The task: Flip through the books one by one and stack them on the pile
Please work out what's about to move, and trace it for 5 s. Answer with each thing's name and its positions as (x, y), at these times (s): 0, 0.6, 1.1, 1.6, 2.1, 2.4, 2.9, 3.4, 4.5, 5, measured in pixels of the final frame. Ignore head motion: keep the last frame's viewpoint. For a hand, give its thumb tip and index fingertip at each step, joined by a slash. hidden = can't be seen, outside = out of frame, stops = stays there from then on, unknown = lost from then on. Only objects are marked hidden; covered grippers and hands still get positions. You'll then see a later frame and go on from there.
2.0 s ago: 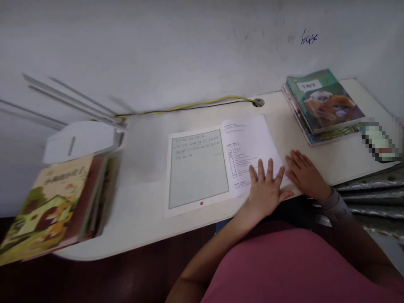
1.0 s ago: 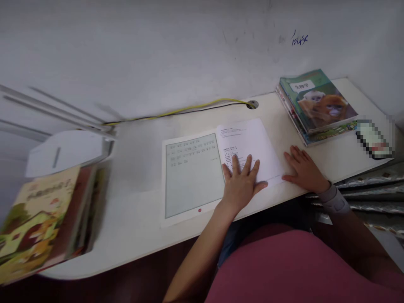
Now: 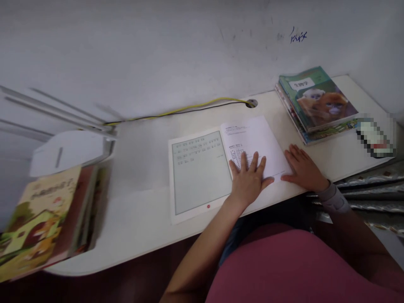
orange Chinese workbook: hidden (226, 165) (230, 166) (233, 161) (233, 162) (234, 161) (235, 161) (238, 160) (241, 160) (243, 158)

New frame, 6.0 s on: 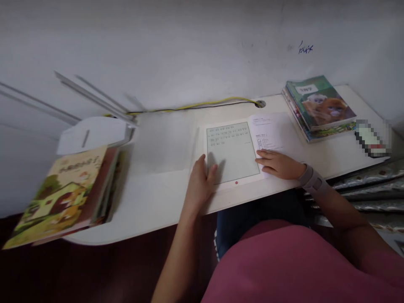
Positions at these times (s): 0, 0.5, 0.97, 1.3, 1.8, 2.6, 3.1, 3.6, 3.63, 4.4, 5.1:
orange Chinese workbook: (254, 150) (255, 150) (253, 152) (254, 152) (255, 151) (281, 137) (277, 144) (276, 143) (277, 142) (262, 145) (262, 146)
left hand: (215, 165)/(206, 155) (193, 154)/(191, 150) (200, 166)/(198, 160) (206, 169)/(201, 161) (210, 169)/(205, 160) (204, 175)/(202, 163) (265, 165)/(256, 152) (266, 167)/(255, 153) (267, 167)/(255, 153) (223, 179)/(216, 161) (233, 179)/(232, 165)
right hand: (263, 168)/(255, 163) (249, 184)/(253, 162) (243, 189)/(242, 163) (245, 190)/(244, 164) (212, 195)/(211, 170) (309, 151)/(310, 137) (304, 161)/(307, 147) (304, 156)/(305, 143) (303, 156)/(304, 142) (240, 178)/(232, 169) (233, 153)/(231, 139)

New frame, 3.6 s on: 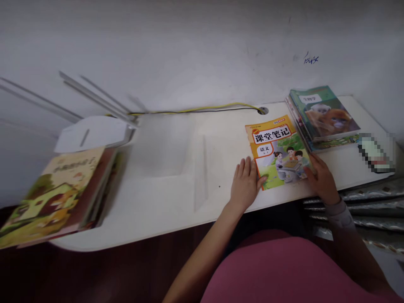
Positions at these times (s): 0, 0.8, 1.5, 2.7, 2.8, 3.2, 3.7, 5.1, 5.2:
orange Chinese workbook: (278, 151) (262, 155) (263, 155) (259, 157) (258, 156) (259, 156) (260, 157) (257, 159) (257, 159)
clear plastic book cover: (239, 162) (252, 162) stops
left hand: (266, 177)/(255, 161) (221, 188)/(214, 169) (231, 188)/(231, 173) (227, 190)/(231, 181) (227, 190)/(231, 180) (253, 186)/(243, 166) (266, 188)/(253, 165) (262, 194)/(254, 171) (262, 194)/(254, 171)
right hand: (304, 168)/(306, 153) (238, 188)/(230, 177) (232, 160)/(231, 145) (224, 162)/(223, 151) (225, 152)/(221, 142) (239, 144)/(236, 129) (240, 146)/(236, 133) (237, 153)/(234, 137) (236, 152)/(234, 135)

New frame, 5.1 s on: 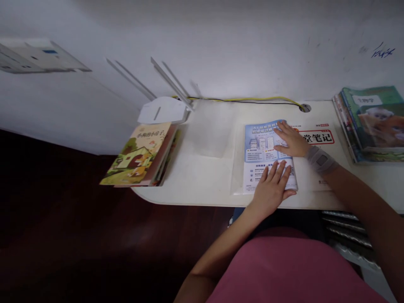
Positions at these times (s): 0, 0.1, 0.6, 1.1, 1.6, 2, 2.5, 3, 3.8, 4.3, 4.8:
left hand: (295, 193)/(289, 168) (294, 193)/(289, 168) (290, 192)/(285, 169) (287, 191)/(282, 171) (281, 199)/(277, 171) (256, 185)/(242, 164) (259, 198)/(245, 171) (260, 205)/(244, 171) (254, 184)/(241, 161) (238, 181)/(232, 174) (244, 172)/(237, 158)
right hand: (274, 147)/(272, 130) (273, 146)/(273, 129) (270, 148)/(274, 130) (268, 155)/(271, 135) (265, 153)/(266, 133) (266, 153)/(266, 133) (240, 185)/(227, 167) (239, 154)/(230, 139) (242, 139)/(233, 131) (248, 148)/(244, 138) (280, 194)/(280, 170)

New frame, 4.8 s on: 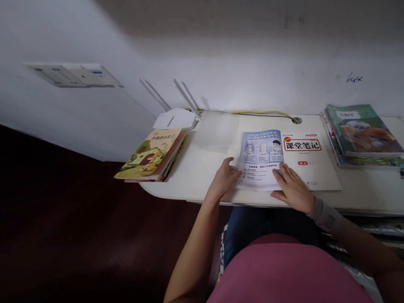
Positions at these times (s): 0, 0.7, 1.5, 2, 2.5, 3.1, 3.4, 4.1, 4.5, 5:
left hand: (241, 172)/(235, 160) (307, 179)/(317, 160) (325, 207)/(321, 181) (318, 213)/(322, 183) (312, 193)/(317, 177) (276, 156)/(275, 154) (279, 156)/(275, 157) (301, 192)/(304, 171) (311, 208)/(319, 190) (313, 205)/(319, 187)

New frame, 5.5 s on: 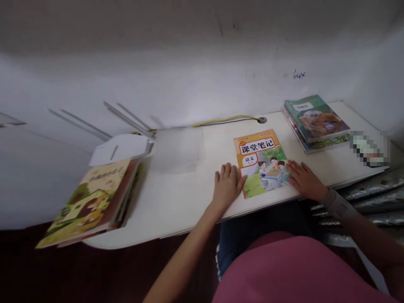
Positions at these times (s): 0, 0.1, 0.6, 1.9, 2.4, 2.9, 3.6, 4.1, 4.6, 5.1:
orange Chinese workbook: (263, 162) (263, 161) (264, 160) (316, 112) (314, 116) stops
clear plastic book cover: (263, 162) (263, 161) (264, 160) (316, 112) (314, 116) stops
clear plastic book cover: (177, 151) (177, 151) (177, 151) (177, 151) (177, 151) (177, 151) (220, 147) (248, 163) stops
left hand: (246, 177)/(239, 167) (248, 180)/(243, 170) (253, 184)/(248, 170) (313, 125)/(306, 116) (286, 136)/(286, 128) (196, 160)/(187, 152) (211, 149)/(217, 144) (209, 193)/(216, 186) (253, 181)/(246, 163) (244, 179)/(234, 158)
right hand: (290, 179)/(284, 166) (289, 179)/(283, 166) (290, 177)/(284, 165) (292, 172)/(288, 167) (294, 173)/(289, 169) (304, 141)/(306, 136) (231, 173)/(241, 141) (277, 178)/(265, 173) (261, 176)/(259, 159) (265, 173)/(262, 157)

